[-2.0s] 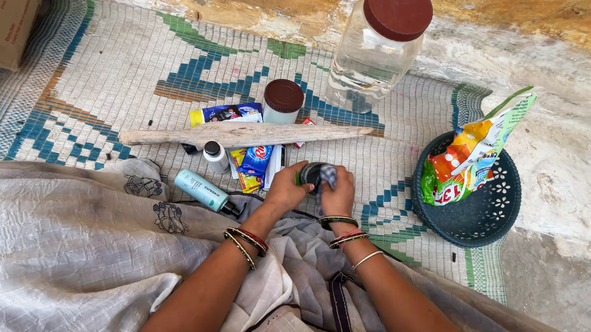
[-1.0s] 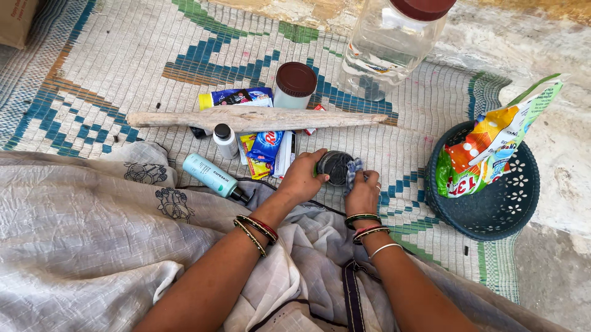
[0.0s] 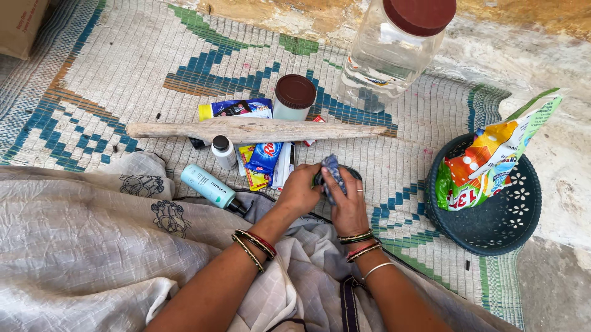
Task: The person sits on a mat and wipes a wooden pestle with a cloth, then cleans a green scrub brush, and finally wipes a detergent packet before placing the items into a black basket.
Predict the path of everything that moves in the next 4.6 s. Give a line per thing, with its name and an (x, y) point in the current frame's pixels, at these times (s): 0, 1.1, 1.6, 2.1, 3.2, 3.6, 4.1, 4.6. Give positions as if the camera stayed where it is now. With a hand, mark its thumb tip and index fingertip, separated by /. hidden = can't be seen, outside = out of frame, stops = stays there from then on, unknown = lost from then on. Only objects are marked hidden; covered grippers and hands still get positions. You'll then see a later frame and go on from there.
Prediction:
green-bristled scrub brush with black back: (336, 177) (337, 179) (336, 178) (342, 185) (329, 173) (323, 181) (316, 186) (313, 183)
blue checkered cloth: (332, 175) (323, 176) (330, 176) (366, 192) (350, 187) (333, 167) (322, 172) (325, 169)
left hand: (320, 187)/(321, 169) (319, 184)/(318, 157) (320, 187)/(320, 160) (326, 194)/(336, 166) (319, 185)/(322, 140) (320, 187)/(329, 164) (317, 186)/(322, 171) (316, 187)/(314, 171)
right hand: (337, 198)/(325, 168) (326, 188)/(323, 173) (334, 189)/(337, 174) (371, 189)/(375, 183) (354, 188)/(356, 178) (335, 182)/(334, 174) (329, 185)/(328, 172) (324, 187)/(321, 175)

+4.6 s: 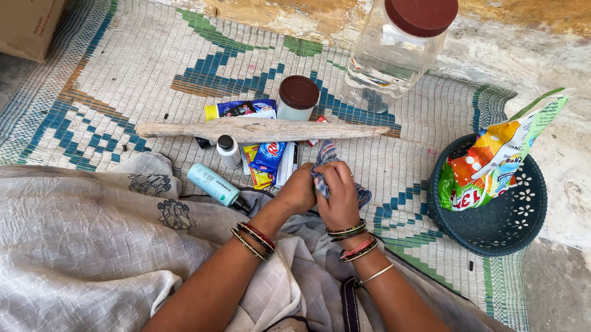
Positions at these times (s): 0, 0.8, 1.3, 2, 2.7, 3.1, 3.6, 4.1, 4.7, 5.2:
green-bristled scrub brush with black back: (318, 183) (322, 189) (329, 184) (326, 187) (327, 188) (338, 190) (338, 190) (340, 192) (336, 192) (335, 192)
blue checkered cloth: (329, 168) (352, 182) (338, 190) (330, 189) (335, 182) (348, 189) (352, 190) (356, 194) (359, 191) (355, 188)
left hand: (320, 186)/(319, 170) (322, 193)/(314, 183) (318, 204)/(321, 163) (312, 202)/(327, 160) (313, 199)/(330, 161) (318, 202)/(340, 167) (315, 201)/(339, 168) (317, 203)/(340, 168) (313, 205)/(337, 162) (311, 205)/(337, 162)
right hand: (327, 186)/(324, 174) (354, 195)/(360, 183) (343, 195)/(338, 180) (337, 197)/(333, 184) (342, 195)/(338, 174) (355, 194)/(353, 179) (358, 196)/(354, 183) (364, 199)/(361, 186) (364, 193)/(366, 184) (359, 200)/(353, 179)

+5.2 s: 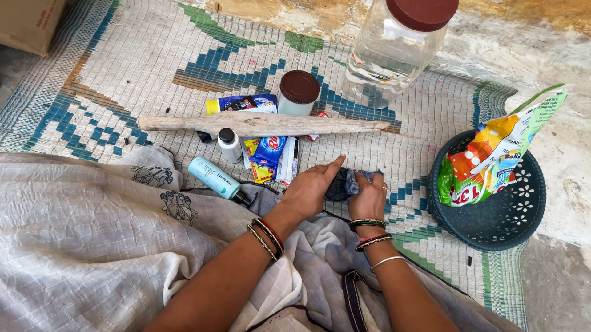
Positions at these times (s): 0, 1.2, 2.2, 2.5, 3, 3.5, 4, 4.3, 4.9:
green-bristled scrub brush with black back: (338, 184) (338, 179) (341, 183) (337, 182) (346, 187) (344, 189) (347, 189) (338, 183) (349, 176)
blue checkered cloth: (358, 182) (357, 181) (347, 182) (344, 176) (365, 179) (361, 185) (359, 178) (350, 176) (334, 179)
left hand: (315, 197)/(341, 155) (318, 198)/(330, 148) (323, 195)/(345, 156) (326, 190)/(348, 150) (325, 197)/(349, 156) (321, 197)/(346, 158) (325, 200)/(349, 158) (324, 201)/(338, 152) (323, 199)/(336, 150)
right hand: (362, 193)/(357, 172) (362, 189)/(370, 168) (350, 185)/(345, 174) (346, 182)/(346, 167) (360, 186)/(364, 175) (363, 189)/(367, 176) (359, 191)/(361, 175) (350, 192)/(353, 176) (334, 197)/(337, 176)

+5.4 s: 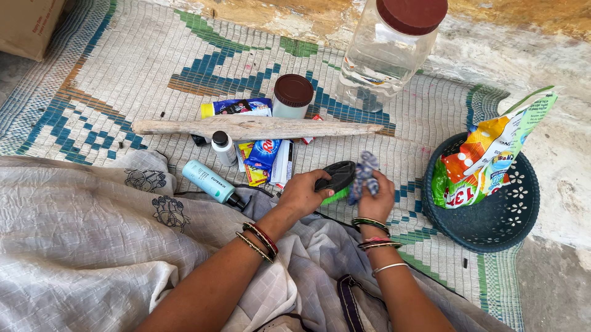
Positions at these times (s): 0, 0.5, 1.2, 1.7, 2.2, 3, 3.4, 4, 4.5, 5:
green-bristled scrub brush with black back: (336, 181) (336, 192) (317, 174) (326, 188) (331, 198) (322, 179) (330, 177) (319, 180) (311, 179) (312, 172)
blue checkered cloth: (365, 175) (366, 171) (324, 169) (349, 183) (347, 198) (353, 184) (370, 184) (329, 181) (316, 172) (333, 178)
left hand: (329, 197)/(325, 182) (328, 190)/(334, 185) (316, 193)/(323, 170) (311, 198)/(328, 176) (319, 208)/(335, 187) (315, 182)/(312, 170) (317, 179)/(313, 167) (319, 192)/(321, 158) (326, 193)/(317, 163) (317, 193)/(310, 151)
right hand: (365, 185)/(372, 172) (372, 173)/(377, 165) (331, 164)/(338, 158) (346, 177)/(348, 177) (346, 190)/(350, 185) (360, 183)/(359, 179) (375, 175)/(368, 176) (331, 166)/(337, 163) (320, 179)/(321, 169) (331, 179)/(325, 168)

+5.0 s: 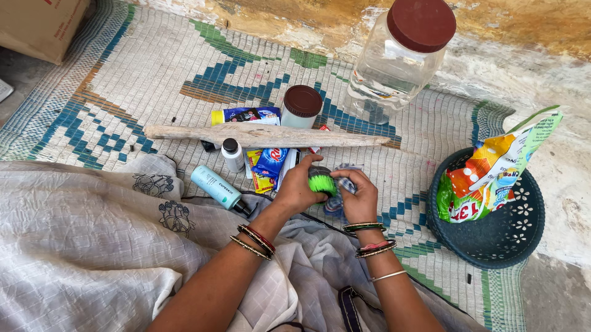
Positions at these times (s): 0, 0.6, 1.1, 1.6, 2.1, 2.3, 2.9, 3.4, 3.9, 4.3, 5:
green-bristled scrub brush with black back: (321, 181) (321, 185) (325, 189) (325, 194) (322, 196) (320, 195) (320, 196) (330, 199) (331, 198) (320, 195) (326, 190)
blue checkered cloth: (343, 187) (343, 188) (344, 202) (343, 209) (344, 209) (331, 183) (328, 185) (347, 203) (350, 201) (331, 194) (338, 195)
left hand: (326, 201)/(320, 159) (320, 198)/(321, 175) (321, 201)/(323, 177) (317, 203)/(322, 179) (321, 209)/(325, 167) (322, 209)/(324, 166) (321, 205)/(322, 177) (321, 211)/(323, 186) (321, 211)/(315, 174) (317, 204)/(321, 150) (325, 202)/(323, 147)
right hand: (340, 187)/(335, 176) (340, 179)/(341, 172) (341, 187)/(345, 181) (342, 195)/(344, 186) (340, 195)/(339, 187) (324, 191)/(326, 180) (322, 191)/(321, 179) (344, 195)/(342, 182) (351, 196)/(353, 184) (331, 195)/(328, 186) (340, 186)/(341, 177)

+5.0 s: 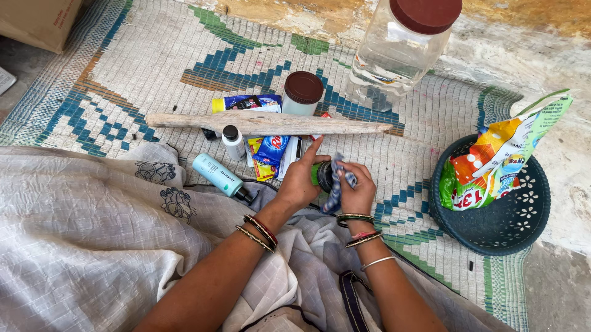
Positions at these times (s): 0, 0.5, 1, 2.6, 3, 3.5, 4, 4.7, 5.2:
green-bristled scrub brush with black back: (323, 175) (328, 181) (327, 173) (236, 87) (271, 58) stops
blue checkered cloth: (337, 183) (342, 178) (340, 173) (348, 201) (363, 198) (312, 175) stops
left hand: (324, 190)/(322, 135) (331, 204)/(332, 169) (330, 188)/(331, 159) (280, 137)/(274, 130) (358, 153)/(362, 147) (418, 168)/(423, 162) outside (380, 193)/(389, 187) (355, 174)/(359, 177)
right hand: (339, 174)/(340, 165) (335, 179)/(333, 162) (345, 191)/(339, 164) (360, 203)/(357, 188) (368, 188)/(371, 174) (471, 149)/(465, 132) (517, 71)/(519, 62) (500, 85)/(497, 83) (484, 144)/(536, 143)

